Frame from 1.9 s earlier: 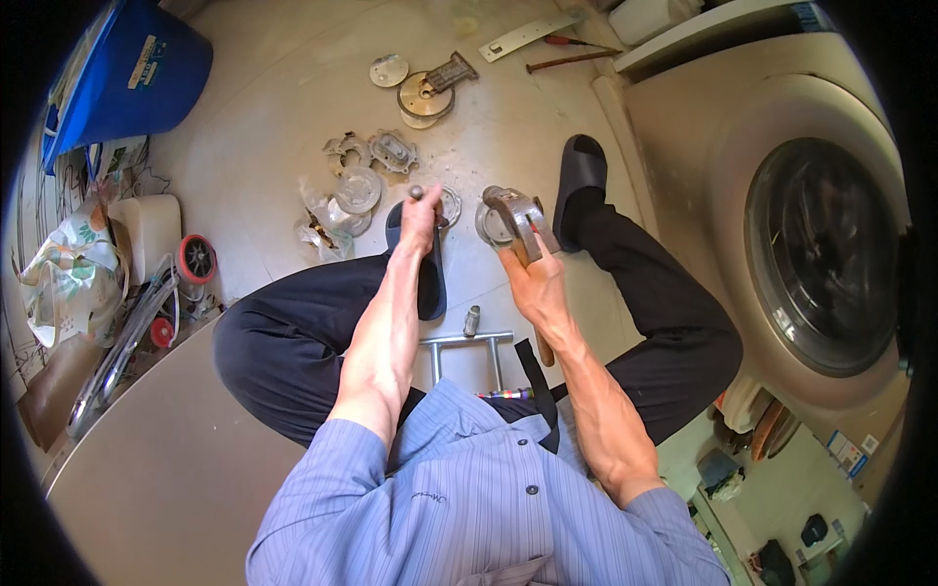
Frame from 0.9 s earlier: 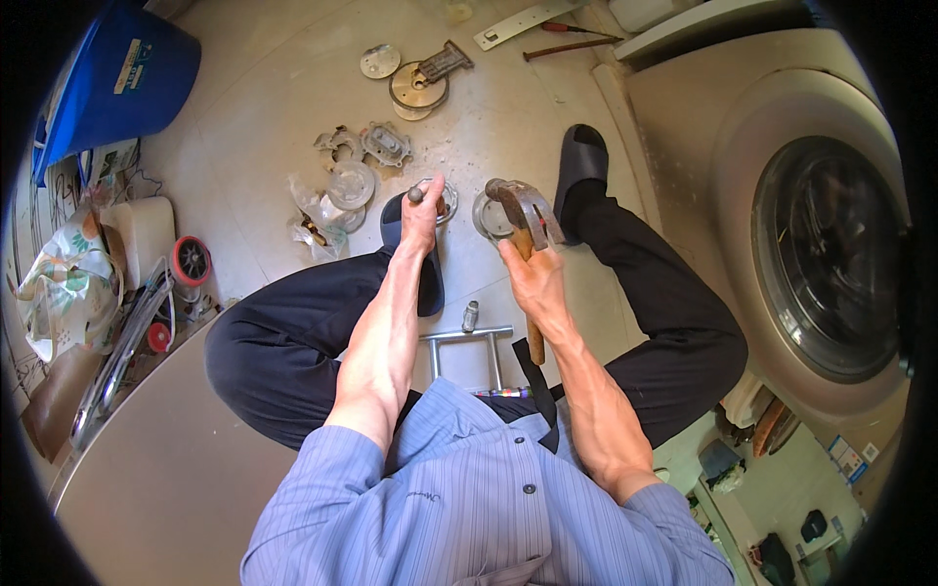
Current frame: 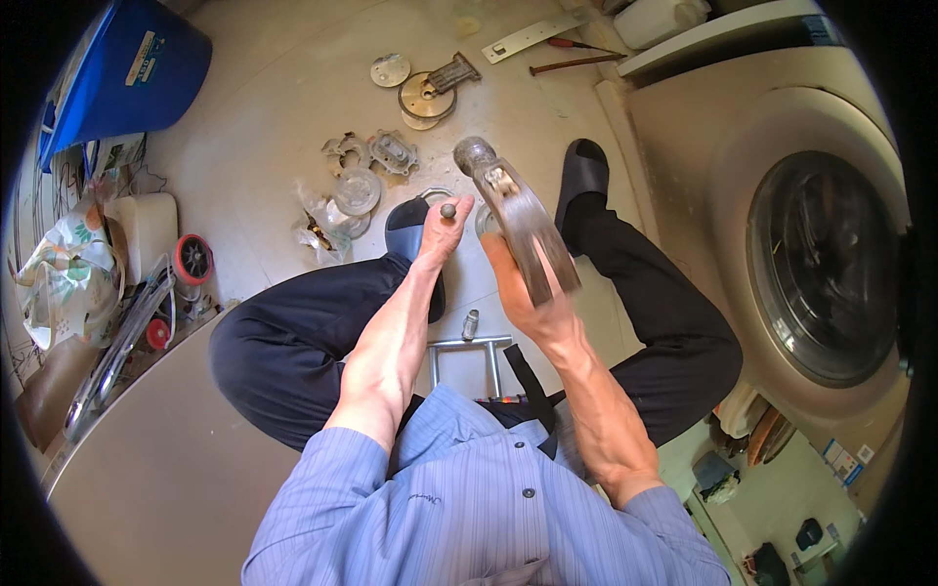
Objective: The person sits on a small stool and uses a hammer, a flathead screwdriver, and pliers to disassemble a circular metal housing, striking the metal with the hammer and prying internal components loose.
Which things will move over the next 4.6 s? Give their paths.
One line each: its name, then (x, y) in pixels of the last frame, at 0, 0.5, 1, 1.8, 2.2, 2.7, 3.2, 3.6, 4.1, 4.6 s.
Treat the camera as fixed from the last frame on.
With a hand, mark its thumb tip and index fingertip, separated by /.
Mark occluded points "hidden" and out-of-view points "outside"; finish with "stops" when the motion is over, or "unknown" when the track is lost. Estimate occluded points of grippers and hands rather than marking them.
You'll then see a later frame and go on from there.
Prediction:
steel chisel rod: (447, 215) (415, 214) (429, 205) (414, 206) (426, 196) (433, 199) (458, 200) (457, 199) (419, 194) (425, 196)
left hand: (468, 200)/(458, 220) (393, 183)/(404, 207) (434, 175)/(437, 199) (395, 178)/(409, 201) (424, 165)/(428, 191) (437, 171)/(441, 196) (479, 181)/(476, 202) (475, 185)/(475, 197) (415, 162)/(423, 186) (429, 165)/(430, 191)
right hand: (486, 257)/(498, 233) (514, 244)/(521, 248) (513, 248)/(520, 237) (506, 237)/(517, 233) (513, 243)/(522, 238) (512, 246)/(518, 239) (512, 239)/(518, 227) (503, 236)/(510, 227) (515, 243)/(518, 234) (512, 240)/(522, 239)

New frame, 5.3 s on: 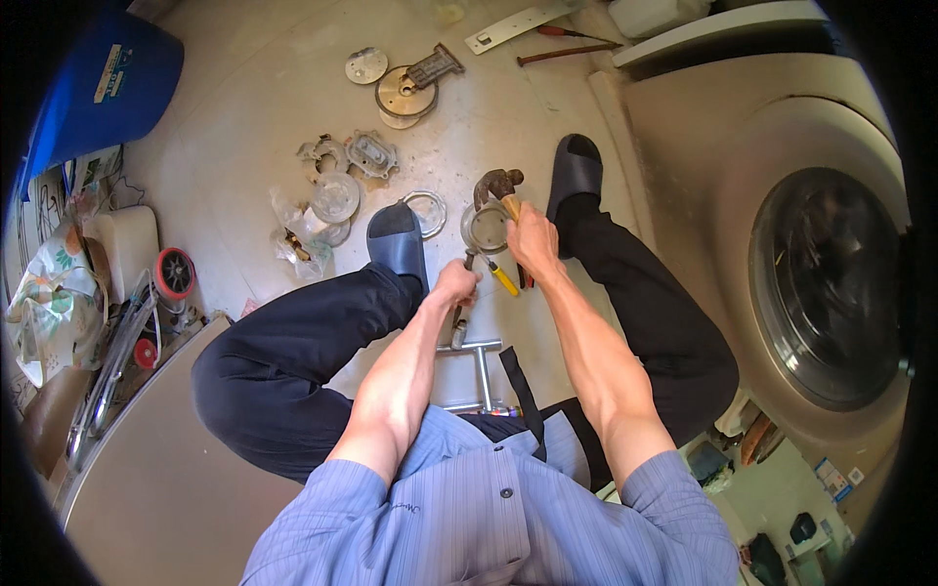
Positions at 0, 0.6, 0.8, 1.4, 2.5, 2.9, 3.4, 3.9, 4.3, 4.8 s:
yellow-handled flathead screwdriver: (494, 268) (494, 268) (494, 262) (496, 278) (630, 256) (553, 207) (540, 124) (490, 132) (487, 169) (490, 137)
circular silver metal housing: (424, 214) (424, 214) (424, 214) (426, 214) (512, 201) (478, 179) (440, 141) (443, 145) (449, 159) (447, 134)
left hand: (481, 272)/(477, 277) (480, 286)/(478, 280) (467, 261)/(466, 258) (420, 194)/(419, 189) (449, 129)/(442, 98) (439, 133)/(442, 108) (418, 129)/(415, 116) (426, 129)/(419, 119) (434, 131)/(428, 120) (427, 124)/(415, 119)
right hand: (509, 220)/(522, 214) (509, 221)/(517, 207) (495, 255)/(499, 247) (502, 290)/(505, 283) (540, 188)/(547, 126) (529, 139)/(538, 138) (521, 117)/(532, 99) (484, 151)/(491, 124) (485, 147)/(490, 101) (479, 139)/(489, 90)

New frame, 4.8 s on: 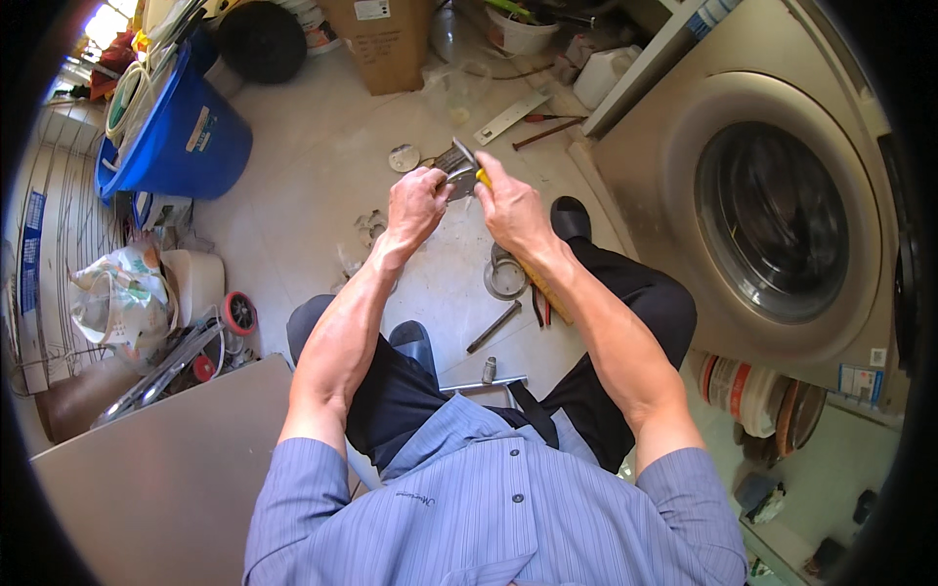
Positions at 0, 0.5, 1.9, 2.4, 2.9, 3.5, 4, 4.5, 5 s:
yellow-handled flathead screwdriver: (478, 170) (473, 169) (480, 179) (511, 159) (519, 153) (540, 141) (500, 164) stops
circular silver metal housing: (460, 183) (459, 184) (456, 181) (463, 181) (466, 178) (457, 166) (461, 153) (466, 161) (464, 164)
left hand: (449, 187)/(441, 185) (453, 189)/(446, 187) (443, 182)/(439, 175) (444, 173)/(445, 178) (438, 165)/(447, 174) (434, 161)/(438, 170) (430, 153)/(437, 158) (416, 152)/(447, 159) (415, 154)/(448, 163)
right hand: (479, 185)/(481, 157) (478, 188)/(479, 159) (488, 191)/(492, 176) (502, 174)/(508, 173) (502, 161)/(497, 168) (517, 146)/(515, 146) (481, 166)/(470, 176) (479, 172)/(475, 178) (476, 176)/(472, 182)

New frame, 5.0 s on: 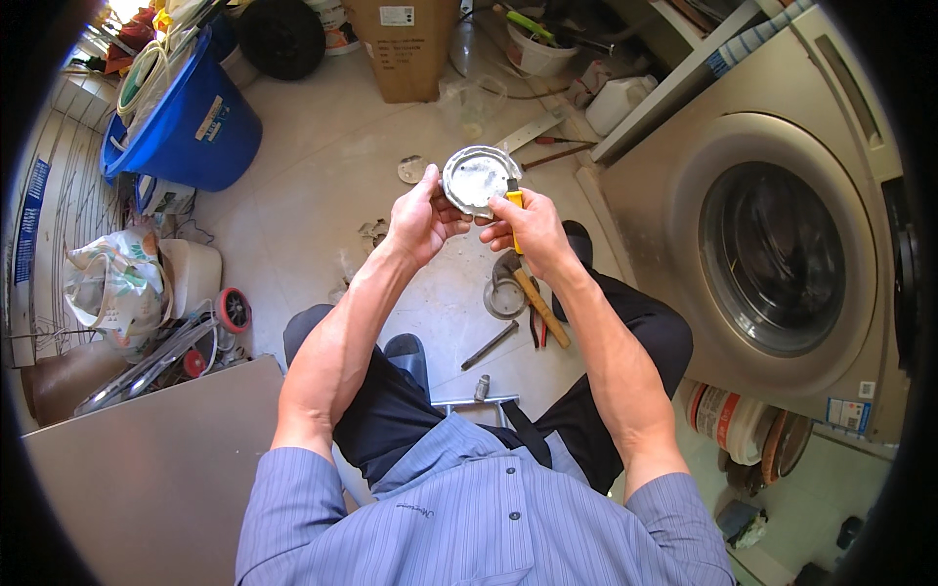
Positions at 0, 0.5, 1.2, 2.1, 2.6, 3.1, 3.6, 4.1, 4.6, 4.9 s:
yellow-handled flathead screwdriver: (513, 188) (532, 182) (523, 186) (501, 208) (475, 234) (598, 206) (642, 233) (641, 237) (635, 231) (631, 231)
circular silver metal housing: (479, 182) (477, 184) (472, 198) (475, 209) (454, 229) (455, 230) (458, 239) (442, 243) (444, 236) (443, 244)
left hand: (432, 167)/(463, 179) (452, 186)/(462, 188) (458, 200)/(456, 191) (461, 213)/(464, 192) (455, 237)/(458, 231) (452, 239)/(448, 235) (458, 248)/(448, 248) (442, 250)/(436, 245) (442, 248)/(438, 247) (443, 261)/(436, 260)
right hand: (492, 195)/(486, 201) (511, 189)/(512, 195) (522, 195)/(525, 183) (512, 214)/(515, 213) (482, 240)/(487, 237) (588, 210)/(594, 198) (627, 244)/(632, 217) (628, 247)/(634, 219) (619, 233)/(626, 214) (616, 239)/(622, 217)

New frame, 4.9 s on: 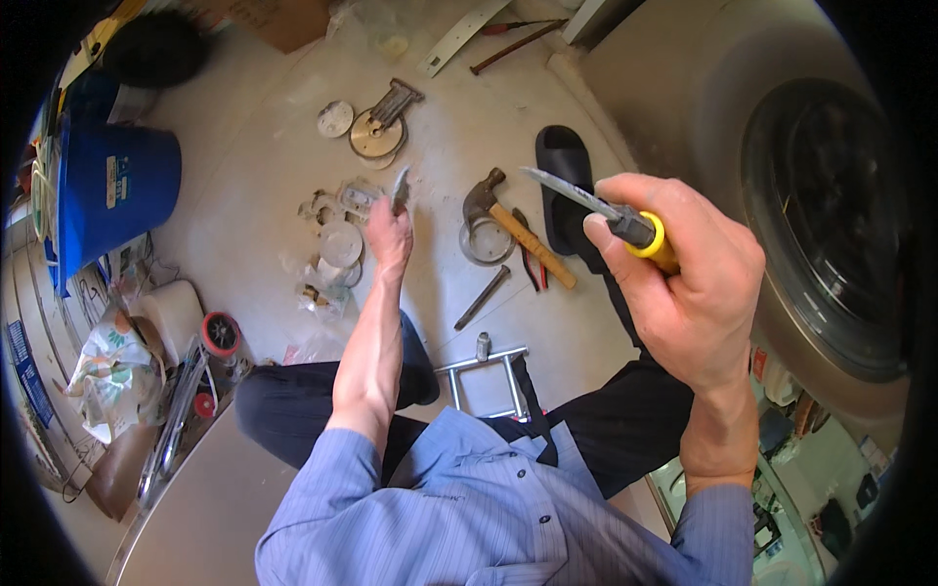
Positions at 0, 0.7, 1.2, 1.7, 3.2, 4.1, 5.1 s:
yellow-handled flathead screwdriver: (630, 226) (548, 180) (446, 169) (465, 135) (469, 146) stops
circular silver metal housing: (399, 192) (389, 196) (387, 248) (410, 221) (436, 233) (437, 241) (431, 225)
left hand: (404, 212)/(396, 212) (392, 204)/(390, 206) (378, 257)/(389, 238) (351, 222)/(392, 214) (415, 248)/(434, 223) (412, 250)/(426, 252) (402, 219)/(420, 211)
right hand: (602, 238)/(611, 201) (555, 200)/(563, 179) (442, 207)/(463, 213) (455, 176)/(468, 177) (453, 189)/(450, 188) (469, 187)/(467, 193) (475, 182)/(493, 180)

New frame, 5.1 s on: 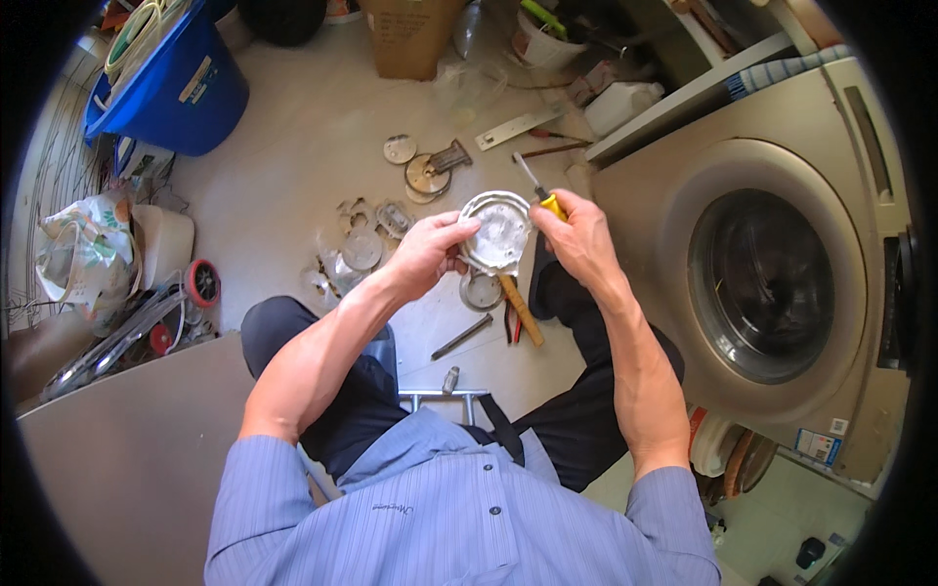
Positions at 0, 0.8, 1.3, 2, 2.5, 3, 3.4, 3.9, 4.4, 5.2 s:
yellow-handled flathead screwdriver: (544, 195) (556, 241) (534, 254) (518, 266) (514, 271) (513, 283) (510, 286) (509, 285) (514, 288) (563, 217)
circular silver metal housing: (495, 233) (368, 205) (354, 213) (354, 219) (346, 201) (352, 202) (348, 209) (352, 193) (360, 207) (435, 210)
left hand: (475, 223)/(484, 225) (361, 210)/(361, 215) (348, 214)/(350, 216) (349, 217)/(354, 219) (342, 199)/(341, 204) (356, 212)/(349, 214) (353, 219)/(347, 217) (352, 206)/(344, 208) (358, 214)/(351, 214) (427, 221)/(424, 217)
right hand: (540, 211)/(546, 217) (559, 255)/(561, 235) (544, 271)/(541, 241) (529, 281)/(527, 254) (524, 287)/(523, 259) (527, 296)/(525, 267) (522, 299)/(523, 270) (521, 298)/(523, 272) (526, 300)/(529, 276) (562, 228)/(571, 223)

